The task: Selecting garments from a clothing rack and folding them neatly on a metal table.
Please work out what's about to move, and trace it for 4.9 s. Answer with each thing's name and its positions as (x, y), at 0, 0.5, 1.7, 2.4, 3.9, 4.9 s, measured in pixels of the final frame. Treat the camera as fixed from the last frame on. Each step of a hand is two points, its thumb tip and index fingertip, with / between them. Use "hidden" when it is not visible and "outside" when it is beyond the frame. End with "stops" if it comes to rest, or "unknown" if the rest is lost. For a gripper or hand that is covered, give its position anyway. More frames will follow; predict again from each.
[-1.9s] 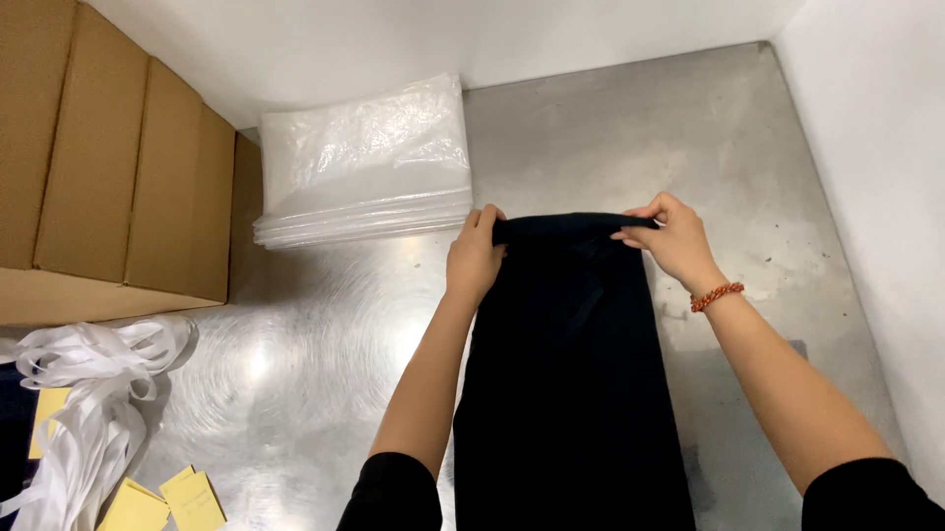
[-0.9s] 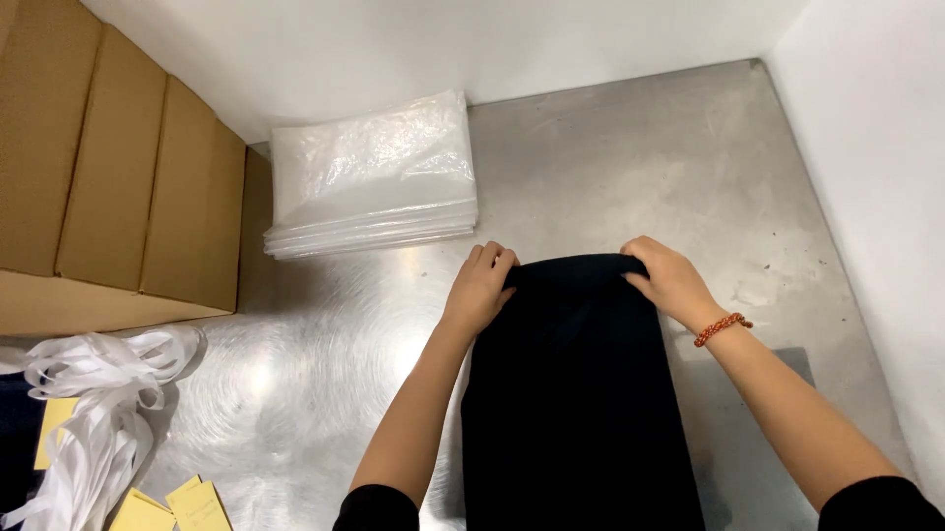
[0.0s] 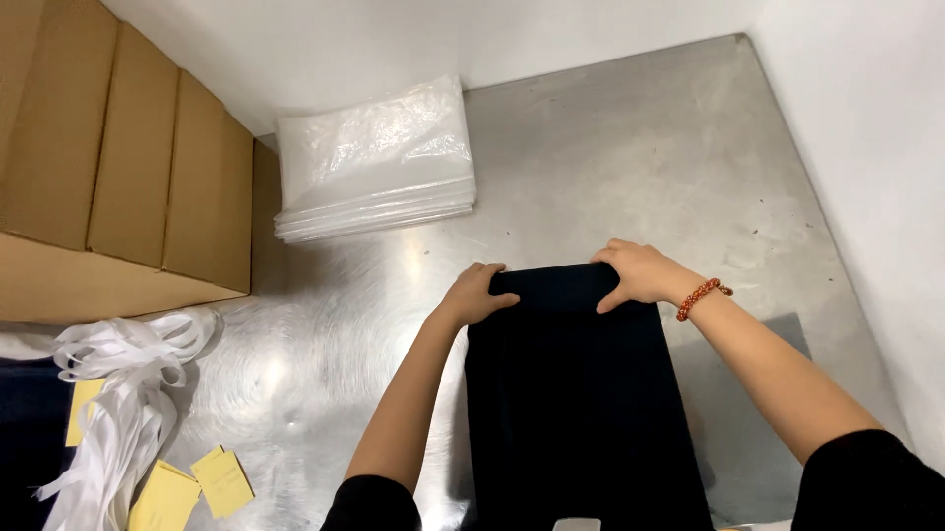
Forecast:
black garment: (580, 398) (580, 393) (565, 369) (568, 377) (579, 475) (912, 399)
left hand: (519, 300)/(503, 268) (507, 294)/(505, 279) (486, 284)/(493, 270) (497, 311)/(481, 266) (523, 469)/(540, 449) (631, 440)/(645, 391)
right hand: (596, 318)/(597, 264) (615, 276)/(583, 250) (614, 291)/(586, 251) (599, 307)/(603, 269) (608, 507)/(622, 441) (863, 417)/(931, 392)

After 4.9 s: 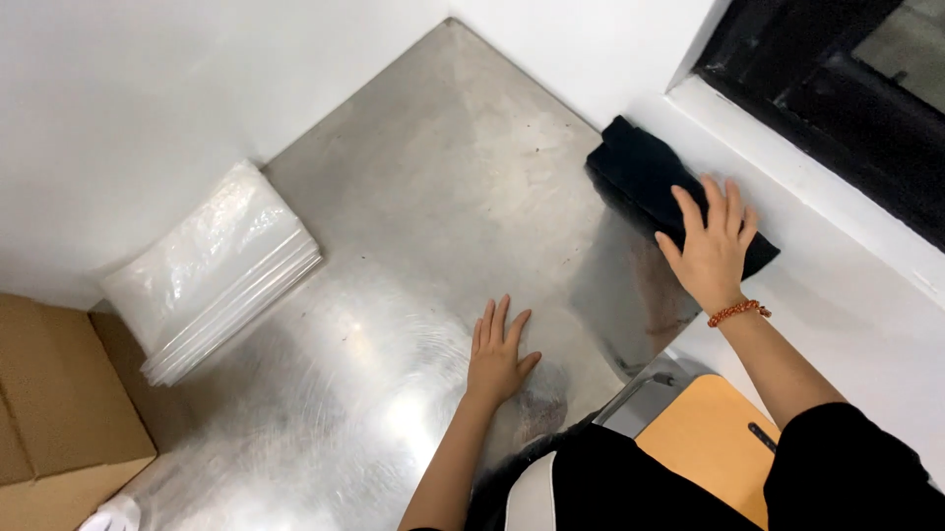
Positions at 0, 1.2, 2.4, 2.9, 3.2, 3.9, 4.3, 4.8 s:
left hand: (539, 354)/(528, 311) outside unknown
right hand: (659, 231)/(675, 187) outside unknown

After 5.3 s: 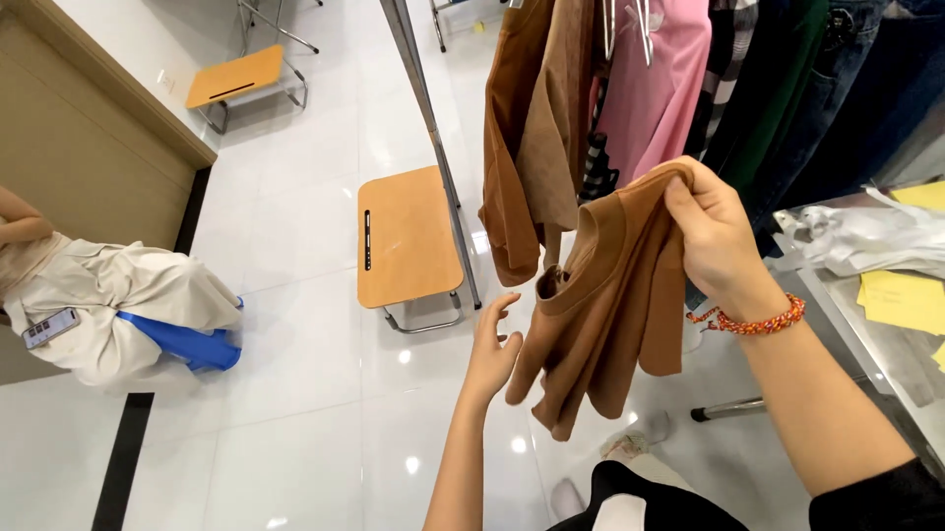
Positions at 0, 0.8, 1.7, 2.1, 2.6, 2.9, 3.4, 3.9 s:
brown T-shirt: (605, 302) (606, 313) (588, 361) (587, 312) (637, 254) (689, 189) (807, 26) (855, 14)
left hand: (515, 341)/(518, 299) (499, 332)/(485, 343) (594, 277)/(588, 273) (601, 272)/(595, 250) (661, 140)/(663, 114) (704, 44)/outside outside (757, 50)/(724, 86)
right hand: (667, 175)/(640, 180) (724, 211)/(711, 210) (591, 304)/(590, 285) (606, 282)/(592, 262) (654, 130)/(669, 92) outside outside outside

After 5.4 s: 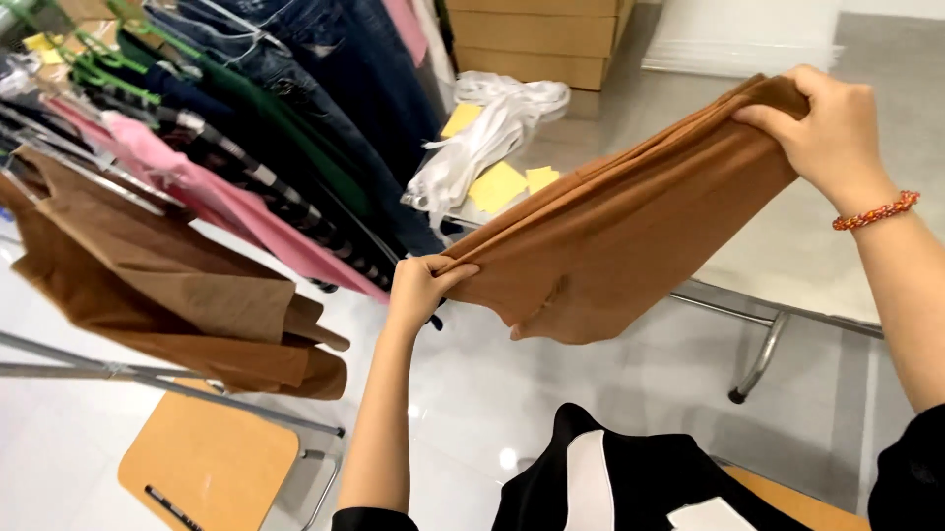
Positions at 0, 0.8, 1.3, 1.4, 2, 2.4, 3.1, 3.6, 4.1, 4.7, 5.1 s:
brown T-shirt: (620, 229) (711, 287) (716, 301) (716, 307) (810, 319) (870, 255) (918, 186) (896, 162) (893, 147) (889, 145) (884, 151)
left hand: (474, 268)/(440, 288) (570, 307)/(529, 324) (562, 323)/(517, 337) (557, 328)/(512, 342) (585, 296)/(590, 298) (645, 206)/(654, 206) (733, 108)/(724, 98) (732, 95)/(723, 89) (774, 125)/(753, 121) (756, 142)/(756, 116) (781, 140)/(750, 111)
right hand: (735, 109)/(785, 119) (844, 197)/(906, 225) (866, 214)/(893, 221) (892, 217)/(920, 219) outside outside outside outside (838, 83)/(841, 78) (858, 62)/(874, 52) (902, 71)/(912, 69)

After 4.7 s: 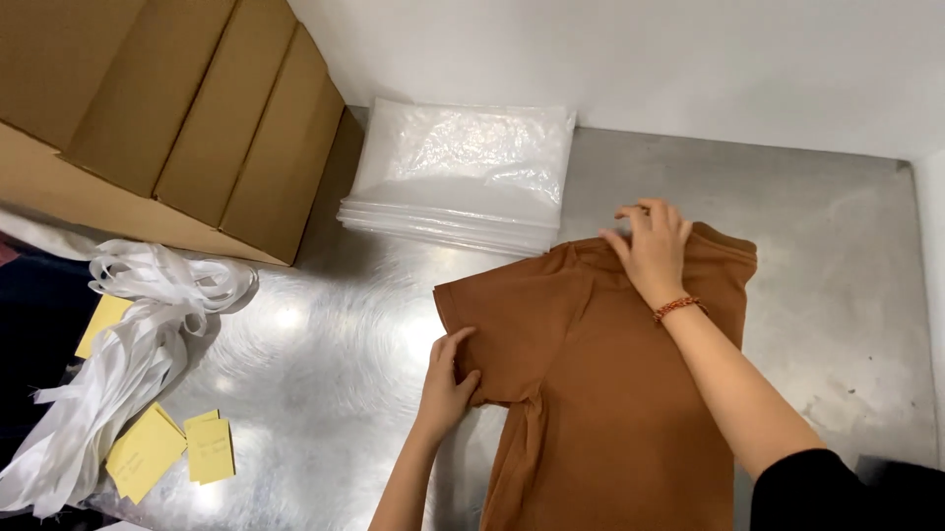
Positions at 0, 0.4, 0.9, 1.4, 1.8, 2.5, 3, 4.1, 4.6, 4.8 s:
brown T-shirt: (620, 383) (620, 383) (617, 398) (613, 418) (613, 439) (615, 445) (607, 472) (627, 401) (630, 373) (632, 372)
left hand: (473, 376)/(474, 330) (492, 388)/(467, 324) (484, 392)/(462, 324) (474, 399)/(462, 342) (477, 383)/(463, 325) (507, 397)/(504, 329) (514, 417)/(511, 357) (633, 275)/(629, 255) (591, 274)/(591, 236) (620, 250)/(623, 220)
right hand: (600, 232)/(619, 217) (656, 229)/(667, 227) (562, 300)/(565, 282) (519, 367)/(532, 320) (492, 443)/(502, 394) (500, 338)/(503, 337) (629, 382)/(648, 380) (750, 257)/(746, 266) (721, 260)/(739, 245) (717, 249)/(729, 235)

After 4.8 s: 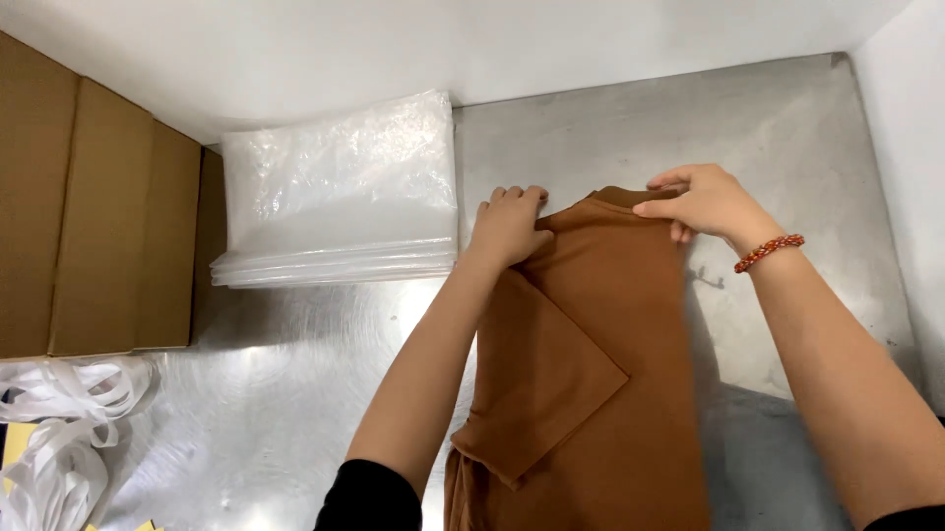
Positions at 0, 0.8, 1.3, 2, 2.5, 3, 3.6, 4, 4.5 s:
brown T-shirt: (583, 369) (584, 407) (585, 409) (578, 418) (584, 470) (579, 483) outside outside (586, 514)
left hand: (544, 234)/(541, 199) (532, 288)/(527, 262) (479, 269)/(497, 279) (490, 291)/(496, 270) (503, 347)/(496, 338) (490, 342)/(493, 315) (500, 398)/(493, 393) (498, 416)/(496, 373) (485, 372)/(485, 356)
right hand: (642, 213)/(657, 190) (663, 257)/(671, 232) (689, 268)/(684, 260) (656, 290)/(659, 275) (683, 341)/(673, 348) (656, 344)/(660, 317) (678, 409)/(683, 398) (659, 435)/(671, 396) (666, 375)/(672, 374)

